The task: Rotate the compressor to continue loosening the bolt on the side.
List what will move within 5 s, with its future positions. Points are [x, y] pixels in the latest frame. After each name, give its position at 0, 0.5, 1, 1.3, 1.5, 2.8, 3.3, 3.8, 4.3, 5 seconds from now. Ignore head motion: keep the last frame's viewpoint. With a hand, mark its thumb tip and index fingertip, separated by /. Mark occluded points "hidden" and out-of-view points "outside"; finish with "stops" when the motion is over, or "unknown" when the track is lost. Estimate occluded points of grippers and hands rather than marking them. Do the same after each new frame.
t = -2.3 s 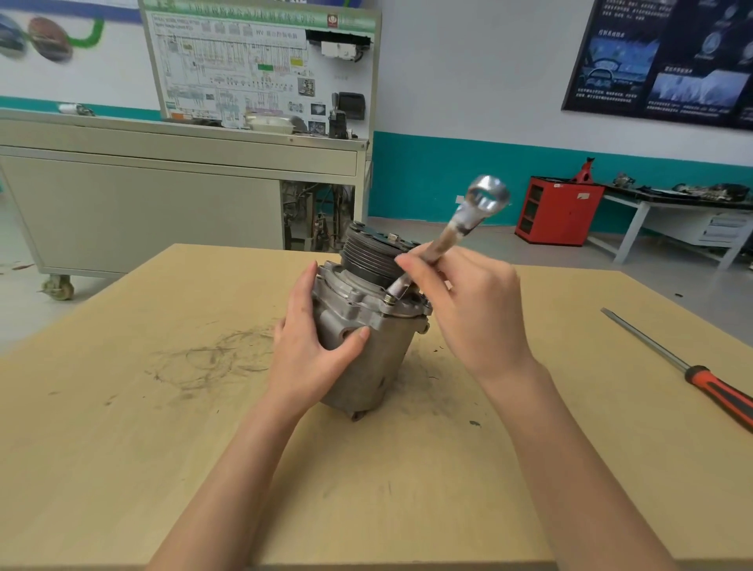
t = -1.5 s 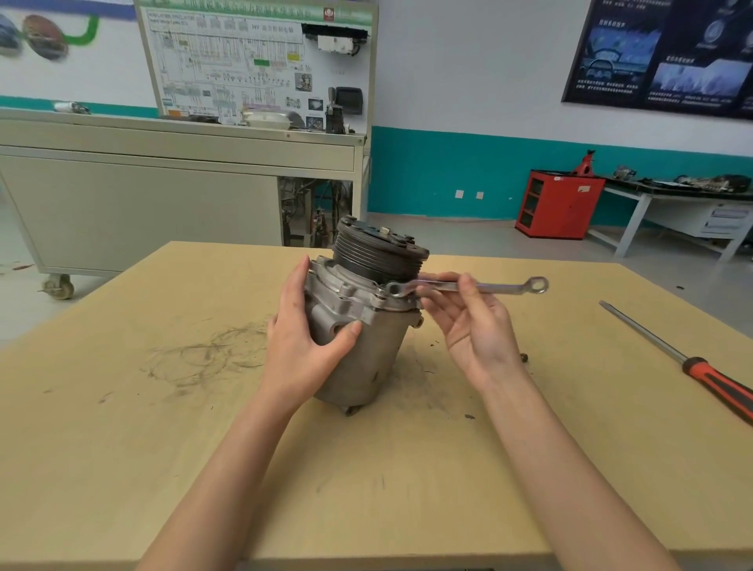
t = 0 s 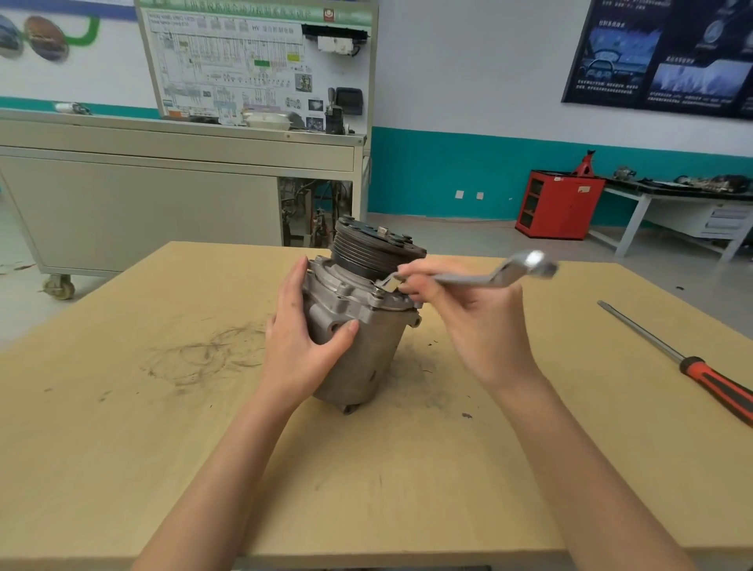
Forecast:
silver offset ring wrench: [459, 279] [476, 305] [472, 280] [426, 317] [466, 305] [433, 308] [451, 282] [437, 310] [457, 270] [451, 279]
right hand: [409, 270]/[401, 268] [443, 284]/[416, 286] [426, 263]/[412, 264] [391, 292]/[391, 286] [419, 279]/[400, 283] [396, 284]/[394, 279] [442, 267]/[426, 272] [397, 287]/[394, 277] [447, 254]/[422, 263] [440, 265]/[421, 272]

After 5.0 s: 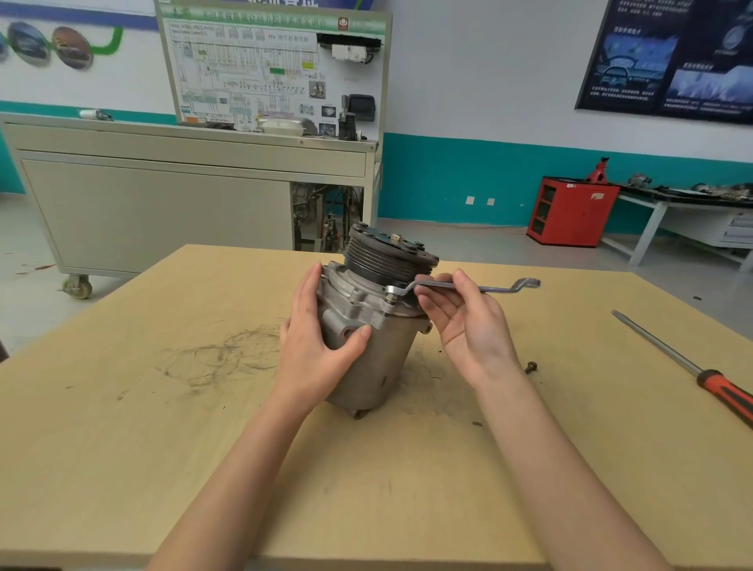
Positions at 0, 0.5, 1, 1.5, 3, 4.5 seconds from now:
silver offset ring wrench: [464, 287] [475, 333] [500, 276] [488, 296] [470, 299] [478, 289]
right hand: [453, 273]/[433, 279] [434, 294]/[418, 297] [465, 255]/[442, 267] [457, 275]/[437, 285] [424, 275]/[414, 276] [430, 264]/[417, 275]

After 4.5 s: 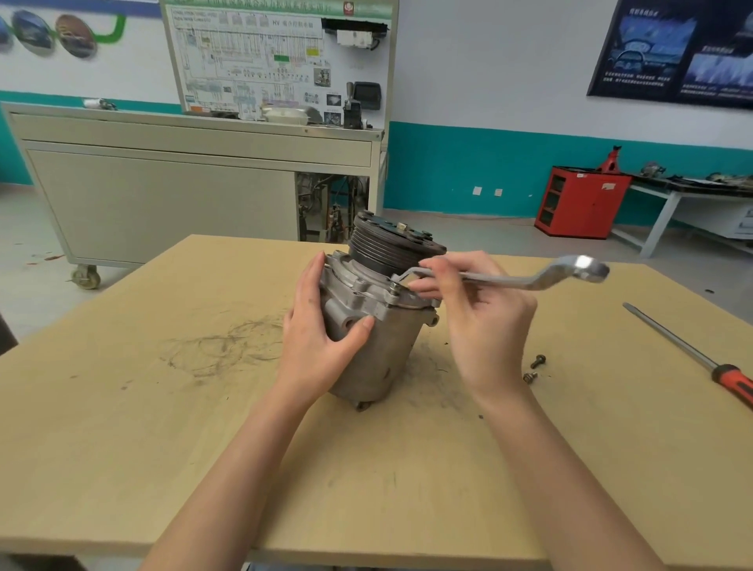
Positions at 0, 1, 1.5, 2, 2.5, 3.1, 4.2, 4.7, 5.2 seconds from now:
silver offset ring wrench: [488, 279] [476, 313] [495, 270] [469, 272] [450, 308] [507, 275] [497, 296] [478, 298] [467, 282]
right hand: [438, 253]/[424, 265] [426, 279]/[414, 281] [458, 248]/[441, 257] [459, 257]/[438, 266] [412, 277]/[407, 279] [471, 248]/[450, 259] [461, 267]/[442, 274] [428, 264]/[419, 271] [459, 268]/[443, 272]

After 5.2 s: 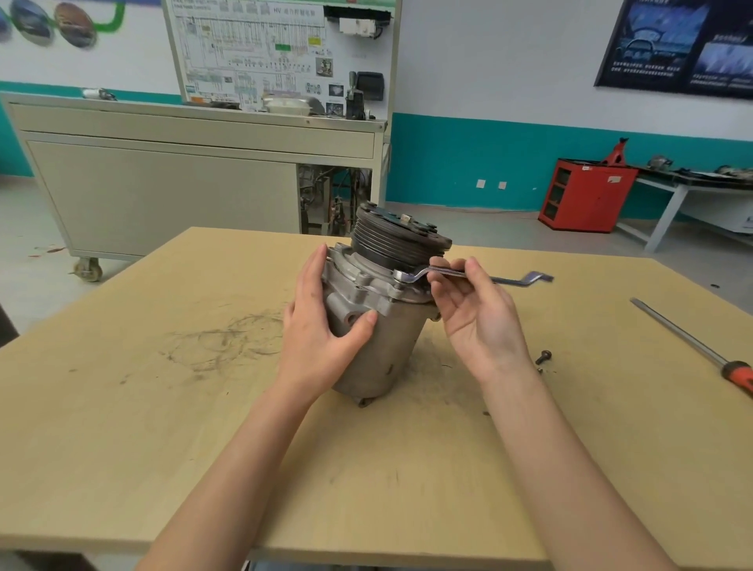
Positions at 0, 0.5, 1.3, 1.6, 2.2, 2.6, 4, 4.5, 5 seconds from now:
silver offset ring wrench: [473, 277] [439, 281] [421, 235] [514, 239] [461, 340] [437, 370] [338, 308] [315, 287] [324, 324]
right hand: [465, 262]/[449, 266] [389, 267]/[419, 284] [402, 230]/[419, 268] [487, 211]/[449, 245] [418, 298]/[407, 301] [407, 313]/[391, 317] [390, 273]/[371, 309] [351, 266]/[359, 302] [391, 284]/[365, 323]

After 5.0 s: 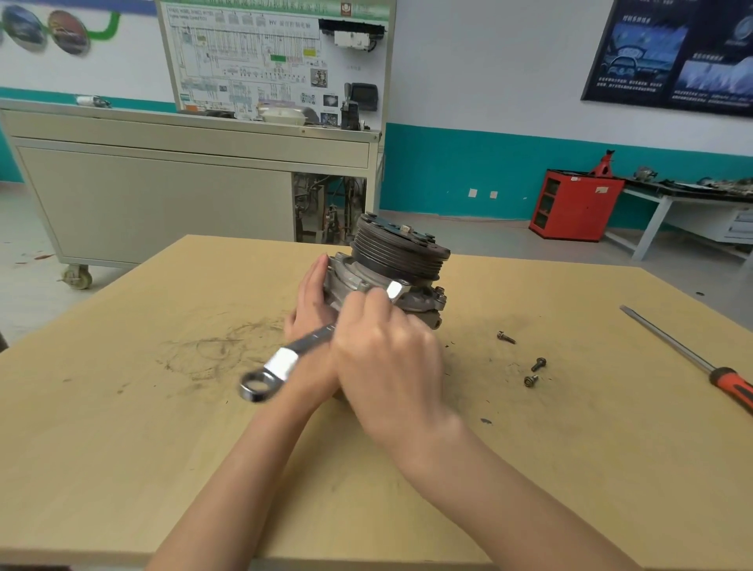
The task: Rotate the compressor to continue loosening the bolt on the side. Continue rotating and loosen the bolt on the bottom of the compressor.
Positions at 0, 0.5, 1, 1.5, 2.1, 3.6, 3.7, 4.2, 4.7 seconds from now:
silver offset ring wrench: [328, 333] [462, 305] [534, 228] [377, 213] [410, 277] [424, 257] [476, 236] [523, 339] [576, 249]
small dark flange bolt: hidden [400, 292] [401, 290] [401, 289] hidden [408, 276] [449, 256] [518, 365] [504, 362]
left hand: [361, 309]/[347, 285] [375, 316]/[328, 249] [376, 315]/[327, 250] [377, 316]/[327, 250] [375, 317]/[332, 257] [374, 315]/[327, 250] [376, 315]/[326, 249] [455, 290]/[357, 208] [404, 287]/[338, 198]
right hand: [394, 294]/[368, 332] [457, 295]/[431, 292] [460, 227]/[444, 225] [345, 225]/[375, 237] [393, 269]/[392, 274] [408, 249]/[412, 255] [448, 235]/[454, 246] [514, 360]/[525, 358] [556, 246]/[525, 264]

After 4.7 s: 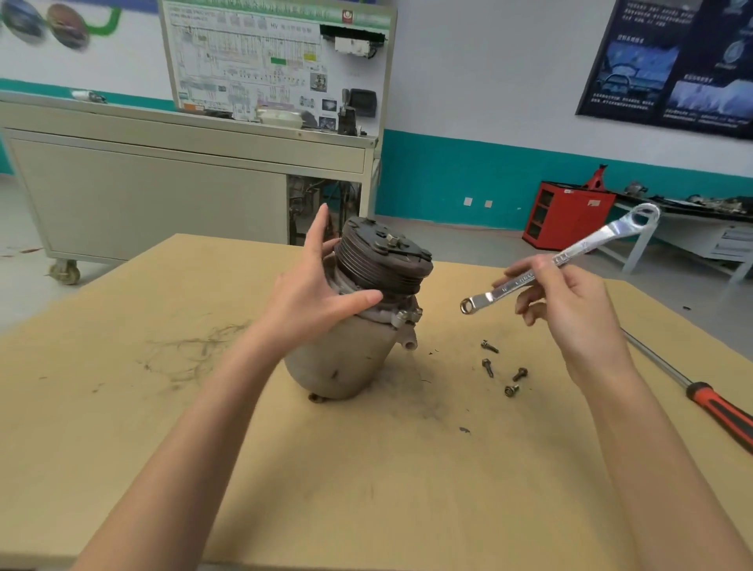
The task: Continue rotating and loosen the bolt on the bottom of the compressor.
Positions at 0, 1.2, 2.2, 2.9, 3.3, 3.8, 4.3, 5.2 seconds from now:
silver offset ring wrench: [553, 261] [356, 346] [455, 377] [461, 282] [397, 279] [327, 330] [474, 345] [352, 346]
small dark flange bolt: [413, 316] hidden [383, 321] stops
left hand: [385, 294]/[323, 203] [346, 288]/[307, 236] [336, 285]/[300, 239] stops
right hand: [535, 258]/[504, 274] [369, 317]/[370, 309] [419, 342]/[400, 340] [453, 271]/[441, 279] [384, 281]/[397, 292] [351, 306]/[354, 303] [449, 325]/[430, 326] [358, 317]/[368, 320]

